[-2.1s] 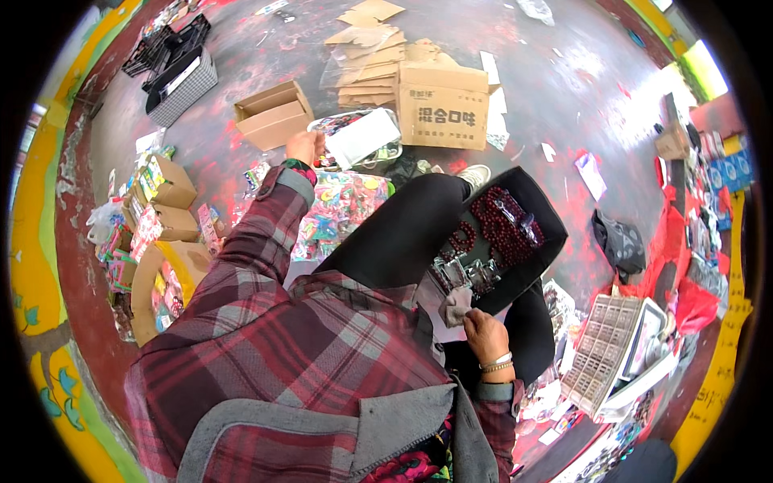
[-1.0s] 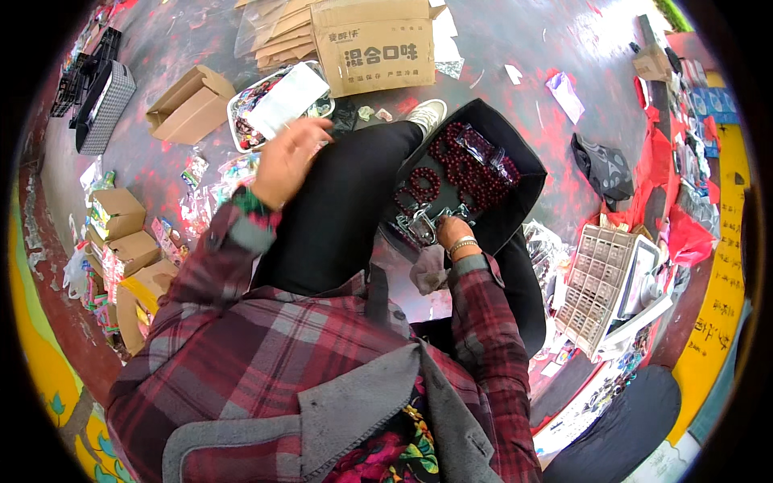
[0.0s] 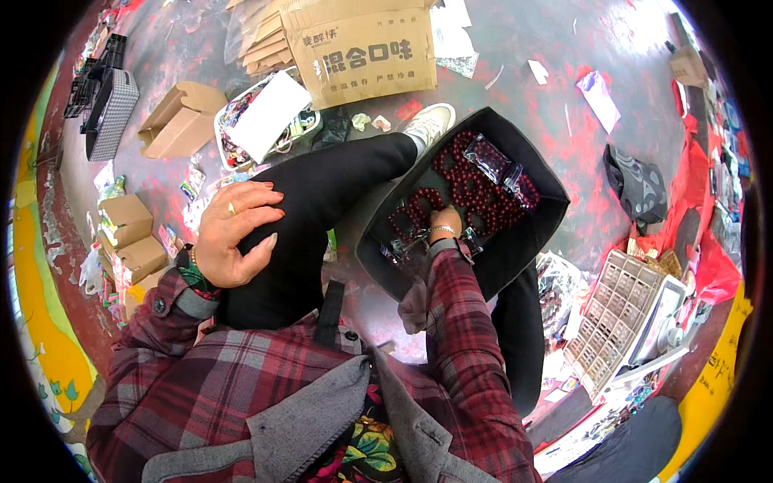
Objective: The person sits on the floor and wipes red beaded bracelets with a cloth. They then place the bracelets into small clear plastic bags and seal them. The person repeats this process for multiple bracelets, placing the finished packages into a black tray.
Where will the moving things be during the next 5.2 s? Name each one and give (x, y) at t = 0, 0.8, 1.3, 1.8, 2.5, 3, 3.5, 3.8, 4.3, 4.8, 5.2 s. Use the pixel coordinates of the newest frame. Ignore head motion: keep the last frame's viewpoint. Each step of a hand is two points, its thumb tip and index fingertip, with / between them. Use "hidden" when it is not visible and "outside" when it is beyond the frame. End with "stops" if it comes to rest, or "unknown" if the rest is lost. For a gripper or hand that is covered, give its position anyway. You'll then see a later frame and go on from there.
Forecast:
grey cloth: (413, 308) (413, 308) (413, 301) (428, 359) (333, 393) (385, 341) (457, 389) (386, 426) (405, 403) (397, 405) (401, 410)
red beaded bracelet: (407, 220) (388, 246) (383, 253) (393, 257) (411, 279) (423, 295) (404, 328) (369, 348) (374, 347) (370, 344) (385, 334)
left hand: (267, 236)/(276, 214) (355, 261)/(378, 272) (367, 272)/(382, 286) (382, 282)/(391, 293) (389, 318)/(413, 336) (398, 368)/(412, 355) (374, 395)/(375, 382) (371, 390)/(363, 395) (373, 386)/(367, 391) (373, 386)/(369, 398) (360, 372)/(370, 389)
right hand: (436, 208)/(448, 208) (371, 310)/(375, 294) (419, 310)/(425, 300) (482, 339)/(469, 334) (369, 383)/(372, 375) (402, 352)/(397, 325) (411, 355)/(438, 335) (370, 409)/(365, 379) (383, 379)/(380, 374) (393, 385)/(383, 373) (400, 381)/(389, 354)

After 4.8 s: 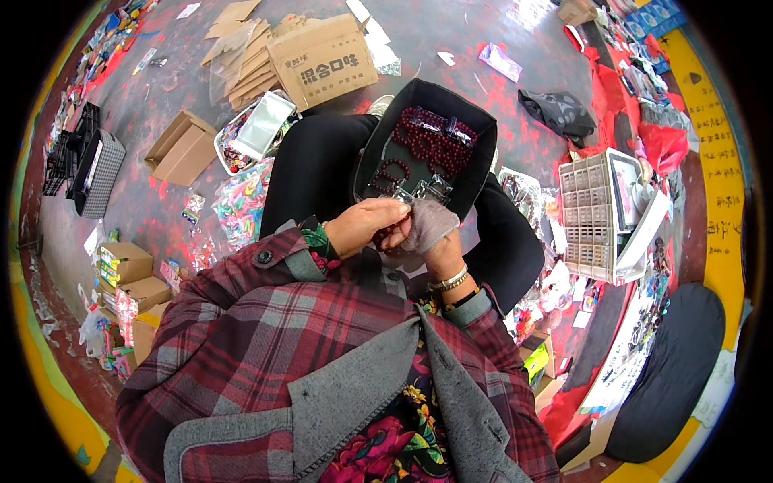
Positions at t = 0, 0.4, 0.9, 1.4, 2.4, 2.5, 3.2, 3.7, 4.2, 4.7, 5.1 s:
grey cloth: (429, 225) (434, 226) (435, 222) (432, 218) (440, 214) (441, 214) (436, 217) (437, 214) (434, 204) (431, 217) (434, 220)
red beaded bracelet: (389, 235) (398, 221) (398, 233) (394, 234) (400, 222) (402, 223) (403, 238) (397, 229) (395, 231) (397, 224) (402, 234)
left hand: (404, 207)/(404, 233) (390, 186)/(402, 209) (405, 203)/(404, 230) (404, 205)/(407, 229) (395, 200)/(410, 215) (395, 201)/(410, 215) (405, 204)/(406, 234) (398, 194)/(405, 217) (400, 194)/(405, 217) (392, 186)/(402, 217) (396, 196)/(406, 224)
right hand: (418, 215)/(408, 217) (422, 202)/(406, 193) (427, 205)/(415, 207) (423, 207)/(412, 205) (427, 205)/(419, 194) (430, 202)/(419, 193) (425, 204)/(414, 209) (426, 208)/(418, 202) (420, 211)/(413, 201) (426, 206)/(416, 195) (433, 199)/(420, 195)

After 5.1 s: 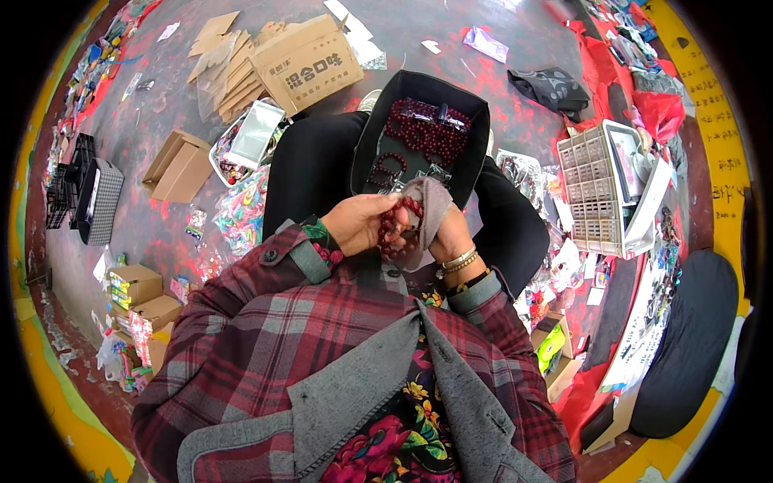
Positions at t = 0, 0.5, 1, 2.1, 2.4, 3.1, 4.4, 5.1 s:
grey cloth: (431, 210) (428, 209) (424, 207) (427, 207) (428, 197) (428, 209) (432, 210) (429, 193)
right hand: (428, 188)/(414, 186) (425, 191)/(410, 189) (419, 198)/(408, 198) (426, 191)/(413, 188) (412, 206)/(405, 201) (423, 197)/(409, 200) (421, 196)/(408, 191) (418, 202)/(406, 205)

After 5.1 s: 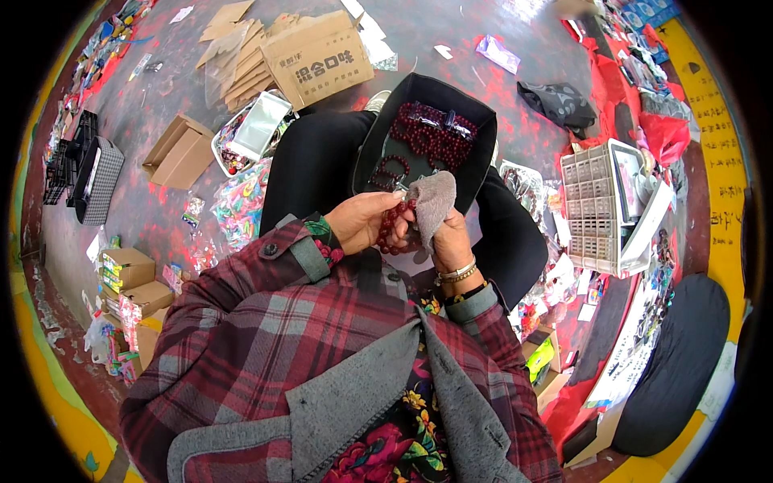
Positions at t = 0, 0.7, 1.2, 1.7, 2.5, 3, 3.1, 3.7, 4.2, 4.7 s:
grey cloth: (434, 200) (429, 213) (431, 205) (434, 205) (418, 219) (425, 201) (430, 202) (427, 208) (455, 203) (427, 207)
red beaded bracelet: (396, 227) (396, 228) (396, 229) (398, 230) (390, 229) (390, 215) (392, 217) (397, 207) (369, 181) (381, 187)
left hand: (398, 196)/(408, 217) (397, 198)/(404, 221) (394, 192)/(404, 215) (398, 196)/(405, 215) (397, 193)/(398, 202) (387, 183)/(395, 194) (391, 186)/(400, 200) (385, 177)/(397, 194) (360, 155)/(374, 170) (377, 175)/(391, 178)
right hand: (422, 209)/(409, 210) (421, 209)/(410, 210) (426, 208)/(417, 201) (421, 210)/(412, 198) (417, 207)/(402, 205) (422, 209)/(412, 200) (421, 209)/(413, 198) (423, 201)/(410, 193) (473, 184)/(455, 181) (427, 217)/(427, 214)

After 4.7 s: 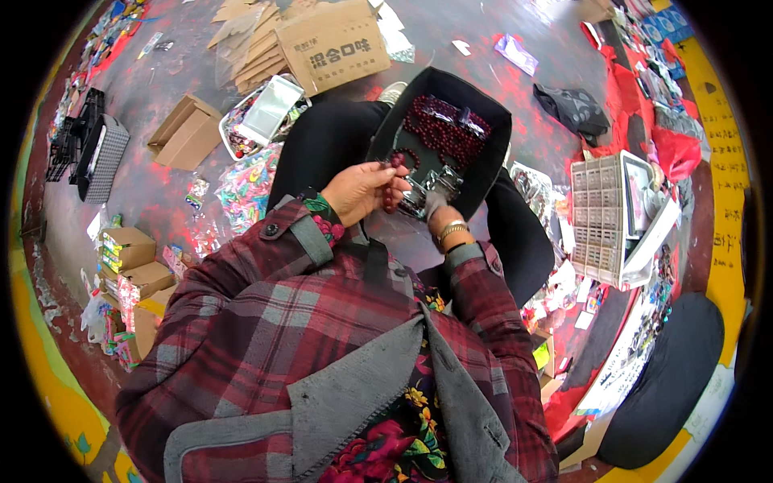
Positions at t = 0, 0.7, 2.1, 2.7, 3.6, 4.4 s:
red beaded bracelet: (393, 182) (409, 203) (446, 208) (438, 213) stops
left hand: (389, 169)/(404, 173) (408, 192)/(414, 184) (253, 127)/(255, 134) (269, 143)/(264, 152) (256, 152)/(254, 154) (255, 150)/(255, 151)
right hand: (434, 213)/(435, 209) (421, 198)/(420, 168) (439, 201)/(438, 199) (429, 202)/(428, 201) stops

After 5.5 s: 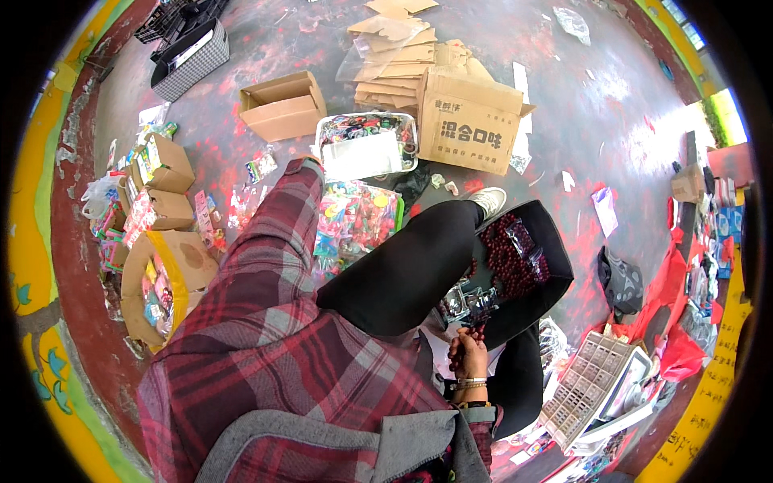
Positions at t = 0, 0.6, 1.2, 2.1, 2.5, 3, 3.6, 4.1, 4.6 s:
red beaded bracelet: (467, 343) (478, 346) (532, 414) (532, 409) (544, 413) (516, 421) (527, 404) (506, 400) (523, 397)
small clear plastic bag: hidden (362, 148) (523, 357) (501, 383) (514, 378) (502, 399) (490, 391) (485, 385) (484, 385)
left hand: (317, 168)/(308, 166) (364, 140)/(362, 143) (543, 339)/(535, 343) (519, 357)/(522, 354) (523, 348)/(527, 346) (514, 384)/(526, 379) (500, 382)/(504, 376) (485, 365)/(496, 364) (481, 363)/(494, 365)
right hand: (463, 334)/(461, 331) (474, 334)/(476, 337) (509, 393)/(549, 383) (540, 390)/(541, 387) (558, 395)/(554, 396) (517, 403)/(537, 401) (510, 396)/(513, 395) (493, 395)/(500, 392) (509, 389)/(509, 389)

